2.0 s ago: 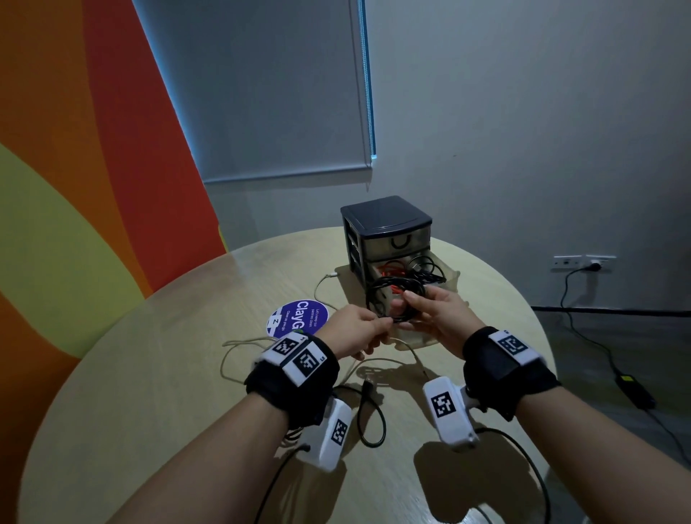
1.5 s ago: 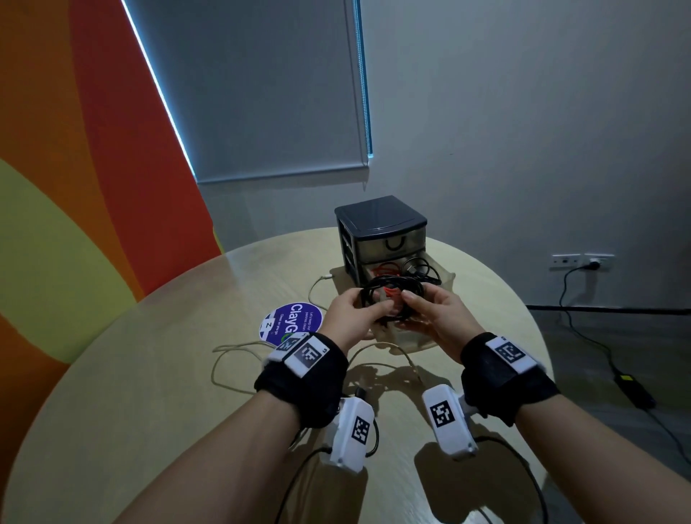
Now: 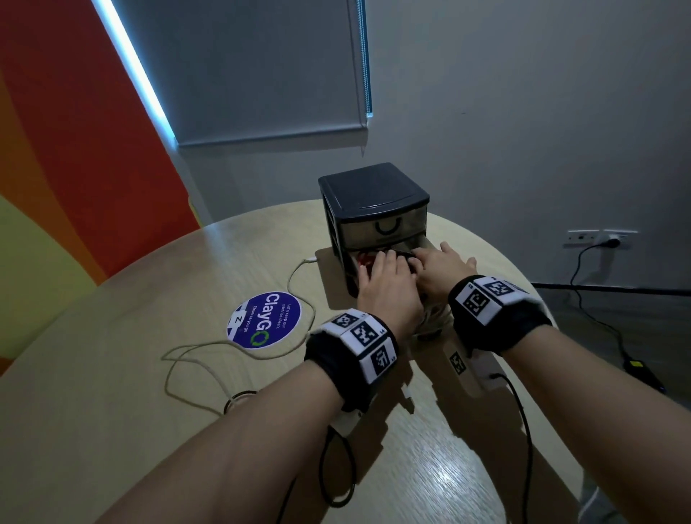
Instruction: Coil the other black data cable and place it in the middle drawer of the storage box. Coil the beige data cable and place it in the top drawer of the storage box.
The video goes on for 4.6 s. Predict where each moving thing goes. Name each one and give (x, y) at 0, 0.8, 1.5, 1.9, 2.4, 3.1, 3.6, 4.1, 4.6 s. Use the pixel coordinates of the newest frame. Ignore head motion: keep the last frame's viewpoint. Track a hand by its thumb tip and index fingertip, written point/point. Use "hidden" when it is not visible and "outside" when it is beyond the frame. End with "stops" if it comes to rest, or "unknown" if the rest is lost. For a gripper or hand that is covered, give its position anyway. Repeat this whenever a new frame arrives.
coiled black data cable: (404, 257) (408, 264) (397, 255) (400, 252) (401, 262) (389, 268) stops
tangled black USB cable: (270, 432) (270, 432) (270, 432) (270, 432) (270, 432) (270, 432) (270, 432) (270, 432) (305, 430)
left hand: (410, 271)/(400, 248) (401, 256)/(383, 265) (373, 252)/(378, 250) (382, 256)/(386, 245) (389, 271)/(387, 271) (351, 267)/(372, 261) (272, 331)/(298, 338) (236, 368)/(241, 354) (301, 434)/(300, 385)
right hand: (413, 258)/(410, 261) (416, 273)/(416, 253) (416, 260)/(406, 261) (407, 260)/(407, 264) (419, 264)/(408, 253) (434, 261)/(413, 251) (396, 315)/(381, 304) (312, 390)/(304, 396) (302, 435)/(319, 394)

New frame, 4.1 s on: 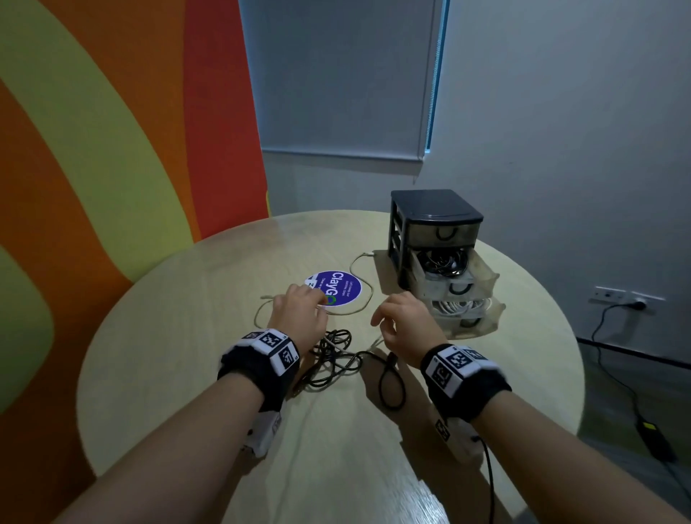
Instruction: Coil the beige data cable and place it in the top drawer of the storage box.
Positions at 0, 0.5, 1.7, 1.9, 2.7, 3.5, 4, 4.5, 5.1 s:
tangled black USB cable: (334, 360) (365, 363) (342, 324) (342, 324) (323, 392) stops
beige data cable: (343, 313) (343, 313) (343, 313) (343, 313) (355, 280) (384, 249) (333, 277) (374, 281) (387, 321)
left hand: (326, 304)/(327, 298) (365, 362)/(365, 331) (325, 309)/(317, 316) (325, 302)/(323, 319) (366, 253)/(361, 250) (388, 236)/(382, 247) (244, 206)/(247, 211) (381, 306)/(371, 330) (390, 310)/(374, 301)
right hand: (384, 326)/(375, 332) (365, 364)/(377, 341) (359, 342)/(362, 317) (350, 323)/(359, 326) (345, 284)/(346, 277) (384, 245)/(376, 267) (416, 281)/(420, 305) (422, 226)/(412, 233) (368, 285)/(357, 299)

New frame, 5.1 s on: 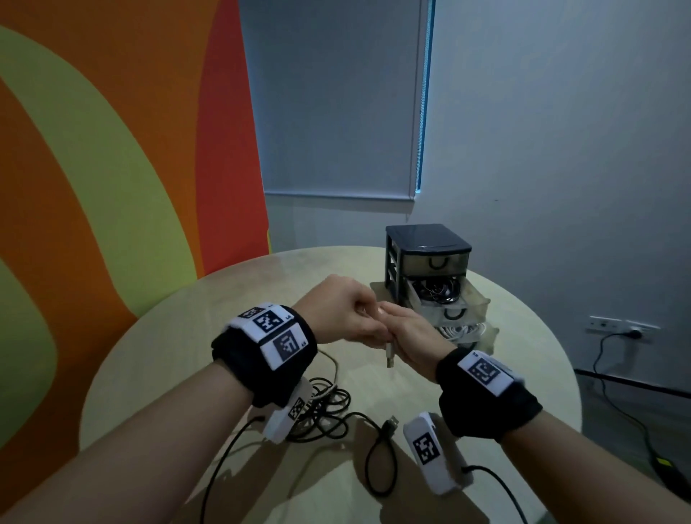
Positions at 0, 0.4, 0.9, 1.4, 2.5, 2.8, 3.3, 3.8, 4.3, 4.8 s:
beige data cable: (387, 341) (373, 306) (390, 326) (371, 331) (389, 327) (393, 284) (403, 318) (377, 316) (389, 289) (390, 332)
left hand: (389, 330)/(373, 322) (355, 288)/(336, 313) (376, 332)/(367, 339) (403, 329)/(391, 307) (366, 291)/(354, 314) (350, 305)/(357, 311) (400, 336)/(390, 335) (395, 274)/(373, 275) (371, 301)/(378, 299) (400, 309)/(407, 303)
right hand: (368, 307)/(357, 320) (396, 280)/(424, 318) (393, 284)/(372, 278) (378, 305)/(387, 350) (397, 283)/(414, 308) (419, 271)/(410, 268) (396, 291)/(392, 300) (386, 286)/(383, 295) (393, 255)/(379, 260) (388, 306)/(393, 319)

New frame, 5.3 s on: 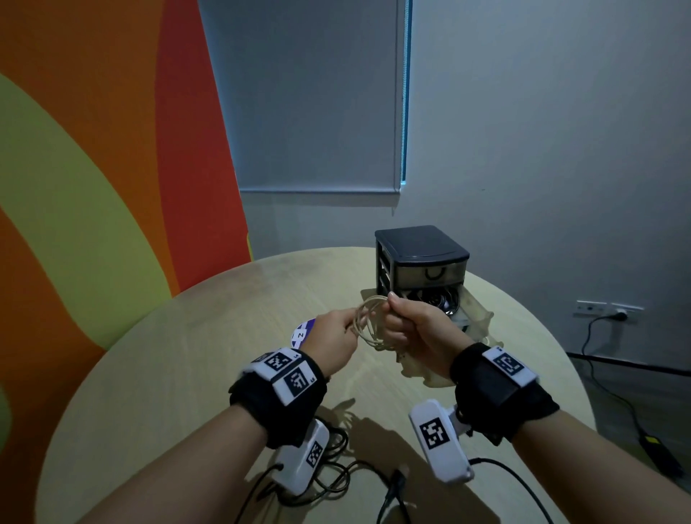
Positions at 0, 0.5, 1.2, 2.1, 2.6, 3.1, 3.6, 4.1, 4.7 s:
beige data cable: (374, 322) (392, 312) (395, 321) (385, 326) (385, 326) (389, 319) (384, 318) (390, 317) (378, 311)
left hand: (364, 316)/(374, 328) (380, 336)/(368, 353) (400, 323)/(391, 314) (390, 318)/(379, 300) (384, 325)/(382, 316) (390, 326)/(399, 317) (392, 314)/(387, 305) (390, 283)/(397, 293) (369, 289)/(378, 298)
right hand: (388, 292)/(390, 311) (411, 289)/(412, 304) (394, 294)/(379, 319) (376, 322)/(371, 319) (383, 316)/(382, 312) (386, 310)/(376, 301) (407, 291)/(377, 308) (397, 287)/(375, 297) (386, 299)/(378, 305)

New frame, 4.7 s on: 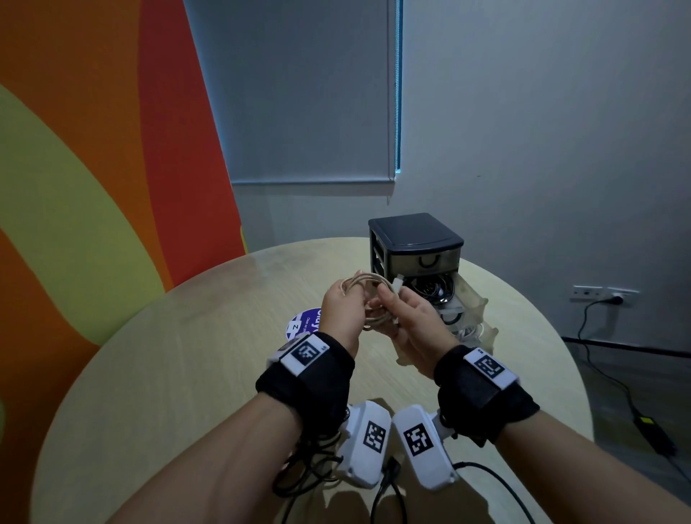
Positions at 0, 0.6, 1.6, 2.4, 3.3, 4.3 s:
beige data cable: (370, 300) (371, 304) (377, 301) (445, 273) (462, 248) (432, 282)
translucent plastic drawer with black handle: (425, 261) (425, 261) (425, 261) (425, 261) (442, 273) (460, 272)
left hand: (360, 279)/(370, 288) (369, 271)/(373, 295) (374, 268)/(380, 288) (420, 260)/(427, 269) (447, 290)/(448, 288) (425, 264)/(435, 269)
right hand: (377, 288)/(370, 294) (384, 289)/(376, 298) (390, 296)/(402, 297) (456, 273)/(463, 267) (472, 246)/(468, 242) (442, 279)/(443, 273)

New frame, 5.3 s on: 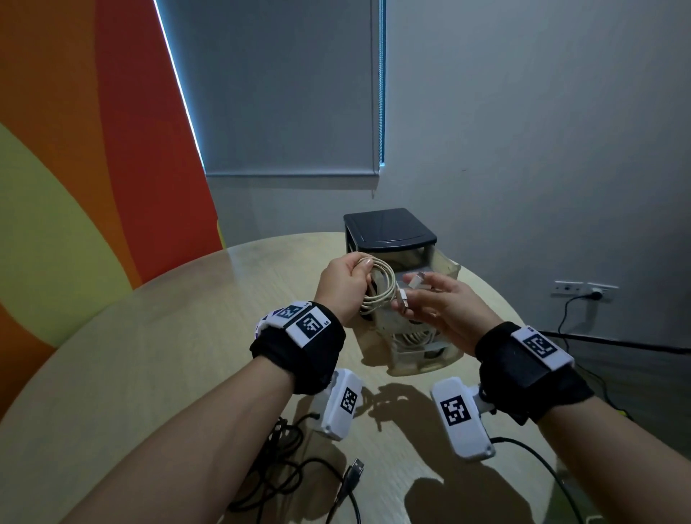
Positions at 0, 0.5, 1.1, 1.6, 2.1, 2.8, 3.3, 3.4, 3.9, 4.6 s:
beige data cable: (378, 283) (385, 277) (386, 279) (387, 290) (389, 296) (376, 298) (386, 298) stops
left hand: (366, 256)/(378, 263) (374, 251)/(383, 253) (374, 257)/(388, 264) (398, 294)/(394, 270) (398, 299)/(393, 275) (384, 295)/(385, 293) (400, 299)/(393, 287) (401, 295)/(395, 283) (395, 295)/(398, 291) (386, 282)/(389, 290)
right hand: (404, 289)/(399, 278) (402, 285)/(393, 285) (397, 278)/(392, 283) (395, 288)/(386, 296) (392, 303)/(397, 308) (412, 295)/(397, 293) (398, 302)/(395, 306) (396, 301)/(389, 309) (395, 295)/(387, 307) (394, 293)/(383, 300)

